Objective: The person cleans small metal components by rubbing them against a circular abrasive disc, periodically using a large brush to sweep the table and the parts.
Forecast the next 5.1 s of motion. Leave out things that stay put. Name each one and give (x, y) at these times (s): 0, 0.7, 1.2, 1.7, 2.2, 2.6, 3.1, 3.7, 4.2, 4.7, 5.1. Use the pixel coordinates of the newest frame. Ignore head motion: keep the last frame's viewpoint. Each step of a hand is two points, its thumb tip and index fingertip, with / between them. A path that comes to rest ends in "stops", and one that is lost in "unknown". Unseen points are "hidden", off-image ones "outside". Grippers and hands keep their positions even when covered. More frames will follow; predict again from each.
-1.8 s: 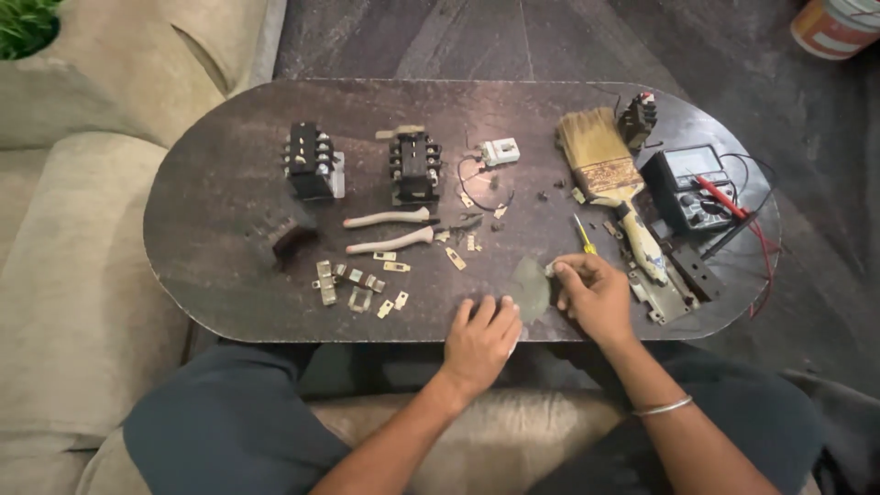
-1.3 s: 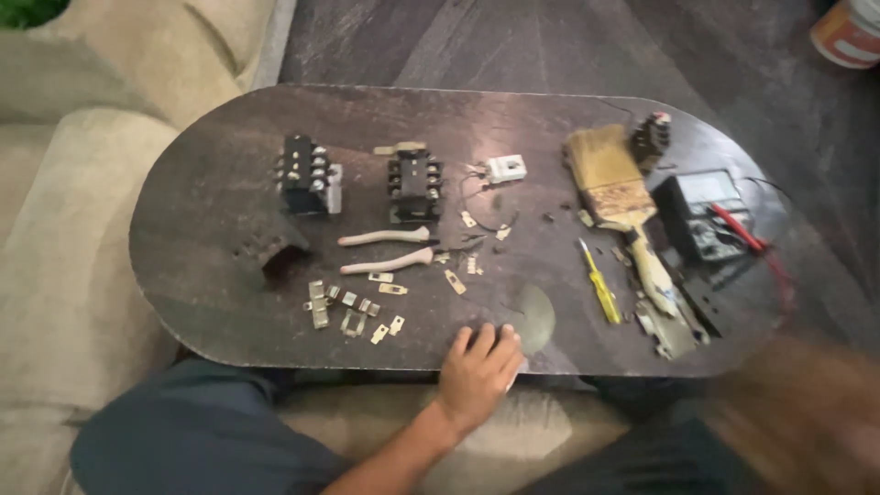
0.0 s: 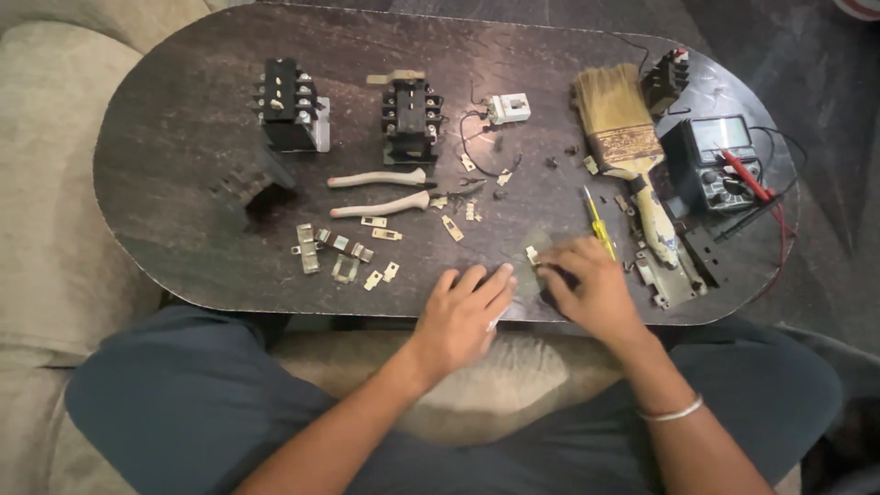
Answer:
left hand: (490, 327)/(513, 281) (499, 316)/(506, 284) (501, 316)/(513, 281) (498, 321)/(514, 283) (504, 314)/(514, 286) (507, 313)/(516, 282) (505, 311)/(514, 282) (503, 320)/(512, 291) (505, 315)/(515, 285) stops
right hand: (548, 268)/(544, 259) (528, 262)/(521, 249) (532, 290)/(532, 276) (536, 272)/(536, 262) (537, 269)/(540, 261) (531, 280)/(535, 271) (532, 288)/(534, 276) (538, 276)/(545, 271) (535, 296)/(544, 289) (536, 272)/(546, 269) (529, 286)/(533, 278)

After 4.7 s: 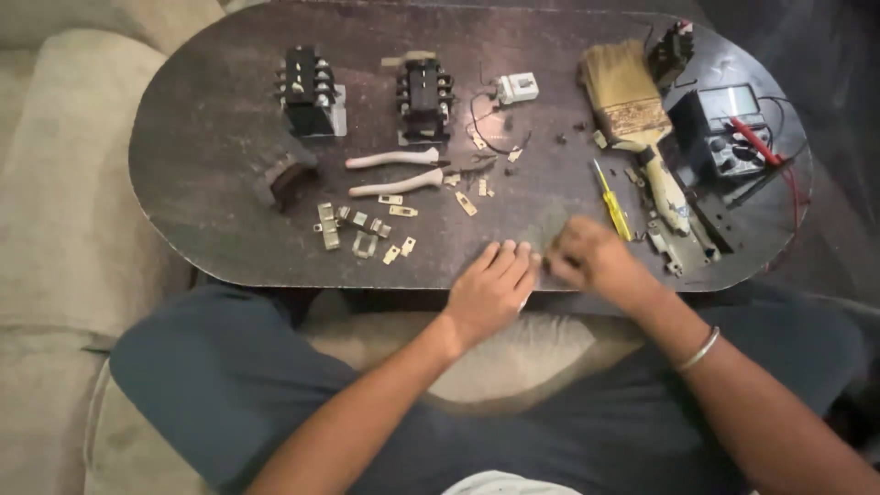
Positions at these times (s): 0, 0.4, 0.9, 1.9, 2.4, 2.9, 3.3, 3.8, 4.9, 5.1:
grey-green abrasive disc: (547, 237) (541, 240) (547, 234) (546, 232) (545, 233) (545, 232) (545, 226) (547, 230) (523, 269) (526, 270)
small flat metal contact plate: hidden hidden (562, 223) (557, 225) (559, 225) (561, 226) (537, 232) (500, 234) (505, 242) (505, 245)
left hand: (526, 282)/(534, 253) (524, 282)/(532, 255) (523, 279)/(531, 253) (525, 276)/(531, 250) (525, 275)/(532, 251) (526, 273)/(533, 247) (534, 246)/(525, 231) (497, 237)/(489, 232) (501, 248)/(504, 242) (502, 252)/(501, 247)
right hand: (555, 245)/(565, 242) (549, 257)/(552, 249) (575, 224)/(580, 210) (573, 225)/(568, 210) (563, 236)/(564, 217) (572, 227)/(570, 216) (553, 237)/(555, 229) (539, 264)/(535, 206) (549, 289)/(519, 265) (543, 283)/(518, 259)

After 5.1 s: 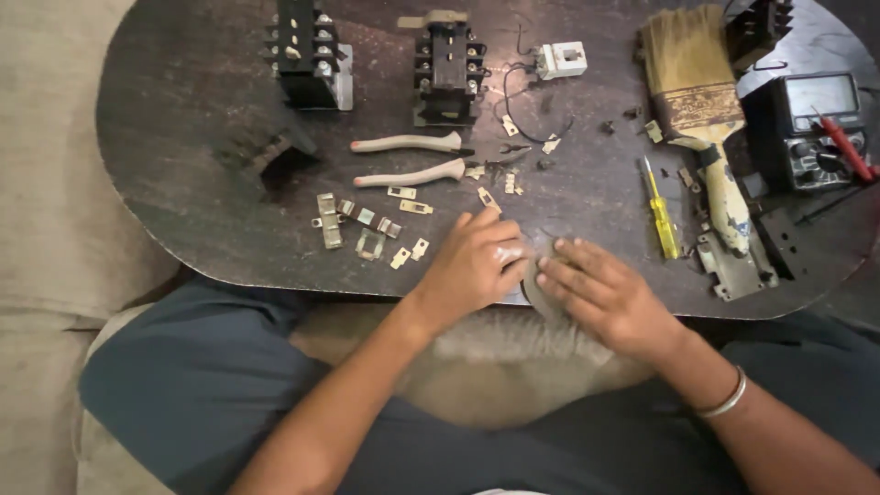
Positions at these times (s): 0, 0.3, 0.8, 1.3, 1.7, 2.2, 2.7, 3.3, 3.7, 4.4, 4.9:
right hand: (570, 305)/(545, 277) (569, 312)/(550, 289) (566, 316)/(559, 301) (577, 316)/(552, 292) (578, 306)/(561, 291) (569, 322)/(560, 298) (575, 312)/(569, 296) (579, 310)/(559, 291) (585, 308)/(567, 294) (570, 310)/(553, 288) (576, 312)/(552, 293)

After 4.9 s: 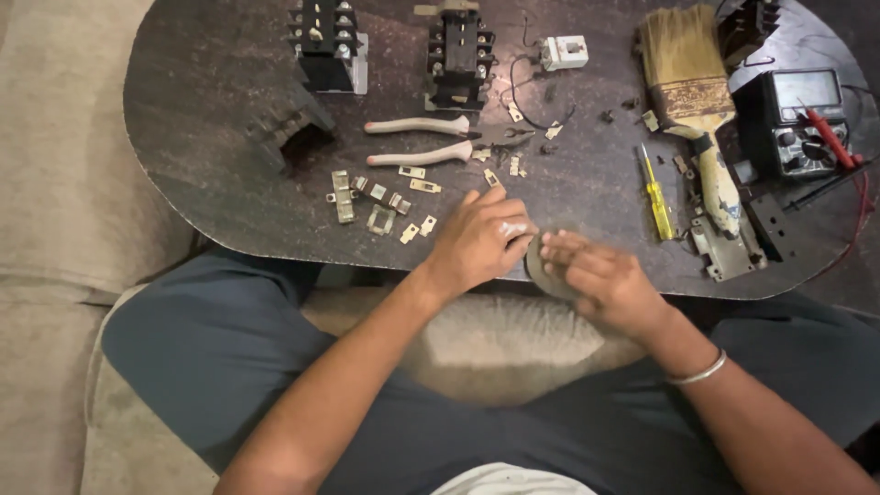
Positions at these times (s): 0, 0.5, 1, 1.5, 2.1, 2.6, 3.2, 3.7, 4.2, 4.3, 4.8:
grey-green abrasive disc: (554, 264) (555, 272) (560, 263) (585, 250) (597, 240) (579, 237) (614, 219) (604, 222) (600, 215) (601, 211) (587, 225)
small flat metal contact plate: hidden (536, 239) (534, 240) (540, 240) (532, 204) (537, 205) (544, 220) (563, 226) (559, 224) (560, 226) hidden
left hand: (528, 242)/(530, 237) (530, 243)/(530, 238) (530, 244)/(529, 239) (529, 242)/(528, 237) (527, 222)/(522, 204) (532, 217)/(529, 204) (538, 227)/(537, 218) (556, 226)/(560, 224) (552, 222)/(564, 225) (550, 224)/(561, 228) (545, 218)/(557, 217)
right hand: (574, 290)/(551, 270) (578, 282)/(567, 273) (575, 287)/(564, 278) (594, 267)/(585, 251) (603, 252)/(596, 231) (576, 247)/(584, 221) (612, 212)/(621, 194) (603, 216)/(607, 194) (590, 215)/(630, 156) (593, 209)/(633, 152) (586, 216)/(621, 168)

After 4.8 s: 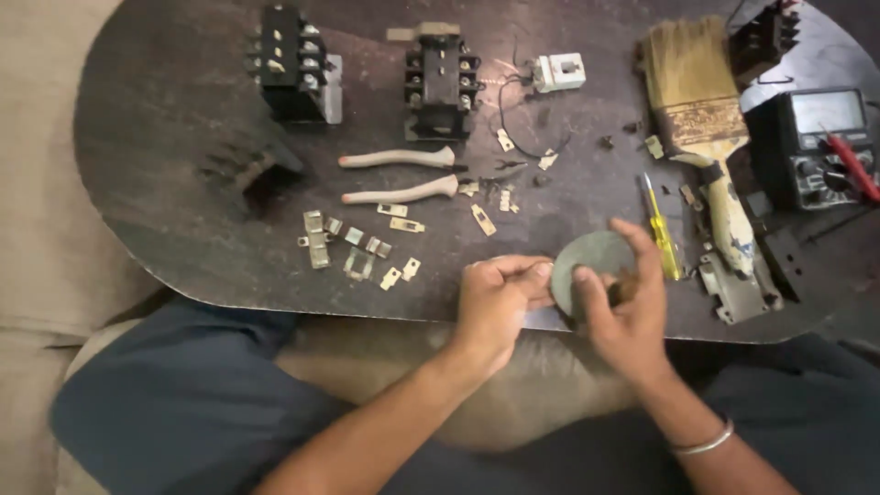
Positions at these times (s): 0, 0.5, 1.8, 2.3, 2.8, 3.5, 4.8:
left hand: (546, 265)/(558, 261) (551, 261)/(562, 259) (544, 255)/(556, 251) (544, 250)/(556, 245) (544, 255)/(556, 249) (554, 253)/(567, 250) (555, 248)/(568, 245)
right hand: (591, 262)/(629, 212) (596, 261)/(632, 209) (588, 267)/(618, 220) (585, 270)/(612, 220) (589, 273)/(618, 224) (584, 285)/(601, 219) (605, 260)/(633, 210)

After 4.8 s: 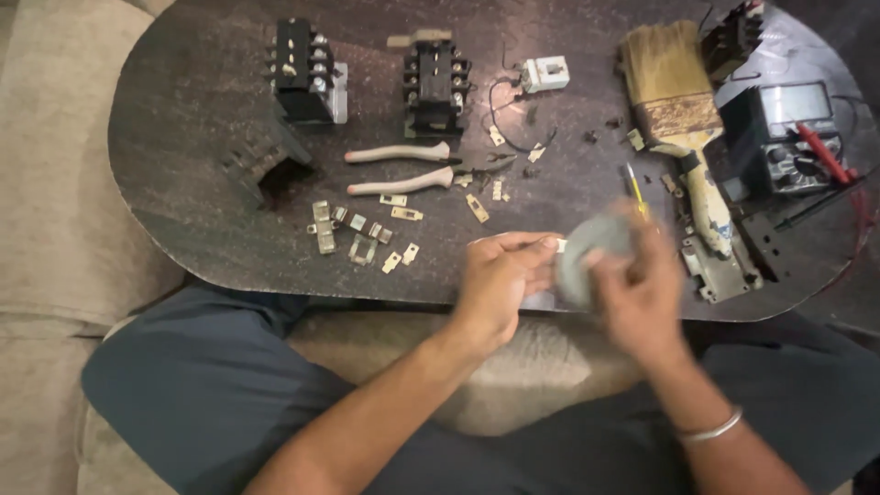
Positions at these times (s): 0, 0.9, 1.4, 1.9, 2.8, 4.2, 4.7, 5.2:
grey-green abrasive disc: (594, 260) (590, 264) (587, 262) (634, 233) (590, 257) stops
small flat metal contact plate: (561, 246) hidden hidden (580, 267) (527, 213) hidden hidden (486, 224)
large worn paintbrush: hidden hidden hidden hidden (724, 100) (632, 294) (653, 307) (659, 284)
left hand: (549, 241)/(561, 240) (552, 242)/(563, 239) (551, 245)/(563, 243) (566, 258)/(576, 259) (512, 219)/(519, 208) (523, 218)/(526, 202) (538, 235)/(544, 203) (442, 201)/(485, 190)
right hand: (596, 252)/(620, 205) (585, 266)/(608, 214) (579, 263)/(604, 216) (623, 230)/(648, 185) (735, 171)/(759, 135) (718, 360)/(680, 312) (739, 361)/(684, 332) (718, 352)/(681, 312)

